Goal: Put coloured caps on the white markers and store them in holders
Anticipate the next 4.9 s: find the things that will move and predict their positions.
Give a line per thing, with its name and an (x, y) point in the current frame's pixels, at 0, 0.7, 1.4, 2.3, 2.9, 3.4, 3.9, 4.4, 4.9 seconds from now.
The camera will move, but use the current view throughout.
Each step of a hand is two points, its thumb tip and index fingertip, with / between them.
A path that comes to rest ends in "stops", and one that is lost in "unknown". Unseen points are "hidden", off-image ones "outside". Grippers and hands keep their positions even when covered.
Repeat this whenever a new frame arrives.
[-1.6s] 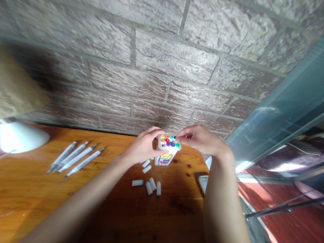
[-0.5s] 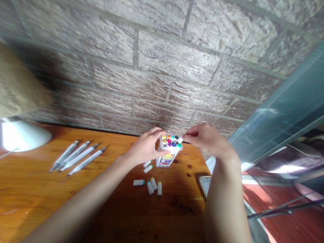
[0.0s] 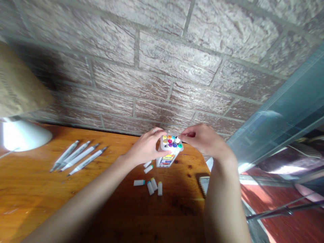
clear plastic marker case with label: (169, 151) (168, 152) (169, 151) (170, 152) (168, 151) (172, 150) (175, 149) stops
left hand: (169, 152)/(169, 136) (170, 152)/(169, 136) (169, 152)/(169, 137) (169, 154)/(169, 138) (169, 150)/(168, 131) (165, 151)/(163, 125) (107, 144)/(107, 144) (116, 148)/(116, 148) (120, 149)/(122, 149)
right hand: (180, 137)/(181, 142) (180, 141)/(179, 146) (173, 142)/(177, 142) (175, 146)/(179, 149) (180, 134)/(182, 132) unknown

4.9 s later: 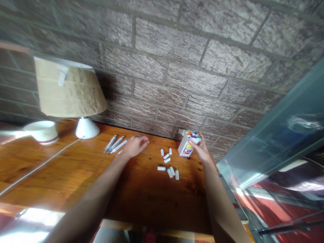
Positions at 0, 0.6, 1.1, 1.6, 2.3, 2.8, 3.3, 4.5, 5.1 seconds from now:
clear plastic marker case with label: (188, 144) (190, 146) (191, 147) (191, 147) (175, 144) (150, 137) (154, 143) (158, 148) (157, 147)
clear plastic lid with handle: (183, 132) (195, 130) (196, 129) hidden hidden (192, 150) (189, 149) (181, 144) (184, 145)
left hand: (148, 142)/(148, 143) (150, 143)/(149, 144) (150, 143)/(149, 144) (150, 143)/(149, 144) (173, 161)/(168, 137) (158, 142)/(150, 131) (159, 147)/(155, 136) (162, 154)/(161, 138) (161, 151)/(159, 138)
right hand: (189, 141)/(198, 131) (191, 145)/(202, 133) (192, 146)/(201, 132) (192, 147)/(201, 132) (173, 142)/(186, 134) (185, 150)/(195, 139) (184, 152)/(192, 141) (179, 155)/(184, 134) (192, 145)/(184, 137)

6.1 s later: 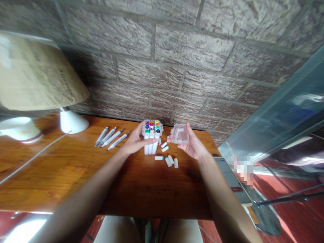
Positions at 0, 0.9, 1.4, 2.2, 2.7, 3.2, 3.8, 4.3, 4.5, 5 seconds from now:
clear plastic marker case with label: (152, 136) (155, 139) (156, 140) (157, 141) (152, 141) (150, 147) (148, 150) stops
clear plastic lid with handle: (180, 134) (179, 136) (180, 138) (181, 138) (176, 128) (163, 118) (153, 116) (156, 112) (157, 112) (153, 113)
left hand: (157, 141)/(154, 126) (159, 151)/(160, 130) (160, 152)/(162, 131) (161, 153)/(162, 132) (158, 143)/(158, 129) (153, 136)/(160, 135) (145, 131)/(161, 134) (141, 130)/(161, 133) (139, 129)/(160, 133) (138, 128)/(158, 132)
right hand: (186, 123)/(173, 130) (185, 123)/(170, 129) (182, 125)/(173, 132) (182, 125)/(173, 132) (173, 111)/(170, 122) (162, 99)/(161, 114) (154, 104)/(154, 115) (163, 95)/(157, 105) (163, 95)/(158, 105) (160, 97)/(154, 107)

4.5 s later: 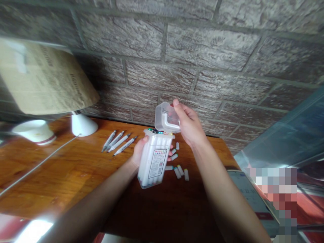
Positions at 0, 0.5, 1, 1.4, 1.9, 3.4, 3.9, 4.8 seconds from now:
clear plastic marker case with label: (154, 159) (154, 159) (153, 158) (153, 158) (153, 155) (151, 142) (152, 141) (161, 146)
clear plastic lid with handle: (167, 118) (163, 120) (163, 120) (164, 120) (167, 119) (176, 124) (180, 132) (184, 144)
left hand: (147, 136)/(169, 140) (146, 134)/(167, 140) (148, 133)/(167, 140) (148, 133)/(168, 140) (149, 136)/(167, 138) (154, 139)/(153, 127) (156, 144)/(154, 126) (165, 160)/(164, 135)
right hand: (174, 99)/(168, 110) (171, 101)/(164, 113) (170, 103)/(165, 117) (171, 104)/(166, 118) (170, 113)/(166, 114) (175, 137)/(172, 107) (177, 147)/(169, 133) (184, 158)/(178, 154)

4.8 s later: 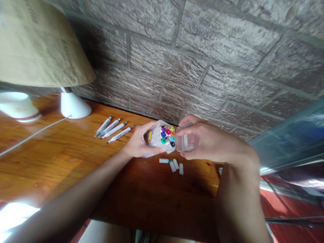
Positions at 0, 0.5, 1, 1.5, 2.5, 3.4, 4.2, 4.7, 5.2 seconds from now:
clear plastic marker case with label: (160, 138) (159, 138) (158, 138) (158, 138) (151, 141) (149, 145) (155, 130) (155, 129) (157, 142)
clear plastic lid with handle: (186, 138) (183, 133) (182, 130) (179, 128) (153, 114) (155, 113) (160, 116) (162, 117) (166, 121)
left hand: (164, 152)/(165, 127) (164, 150)/(164, 127) (164, 148)/(162, 124) (164, 147)/(162, 125) (146, 122)/(162, 124) (143, 119)/(164, 126) (164, 135)/(152, 113) (166, 138)/(154, 114) (167, 135)/(158, 115)
right hand: (184, 153)/(179, 148) (170, 154)/(172, 124) (176, 121)/(172, 113) (170, 122)/(171, 108) (174, 117)/(170, 107) (162, 125)/(164, 109) (163, 131)/(157, 113) (164, 127)/(157, 113) (168, 126)/(161, 118)

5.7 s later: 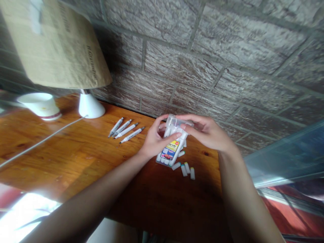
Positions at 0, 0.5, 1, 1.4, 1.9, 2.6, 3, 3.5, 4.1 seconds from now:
clear plastic marker case with label: (172, 144) (171, 143) (170, 140) (169, 141) (169, 140) (176, 132) (179, 131) (209, 127) (207, 127)
clear plastic lid with handle: (179, 124) (177, 124) (178, 122) (175, 121) (176, 117) (185, 110) (186, 109) (218, 113) (214, 116)
left hand: (181, 135)/(171, 117) (178, 133)/(169, 116) (175, 130)/(169, 112) (171, 127)/(166, 113) (169, 122)/(165, 114) (179, 131)/(177, 129) (177, 128)/(175, 127) (173, 123)/(172, 125) (171, 122)/(172, 125)
right hand: (183, 127)/(174, 118) (179, 135)/(172, 117) (178, 131)/(173, 116) (176, 128)/(172, 114) (179, 124)/(177, 111) (190, 112)/(192, 102) (185, 126)/(183, 116) (214, 129)/(214, 117) (211, 131)/(210, 121)

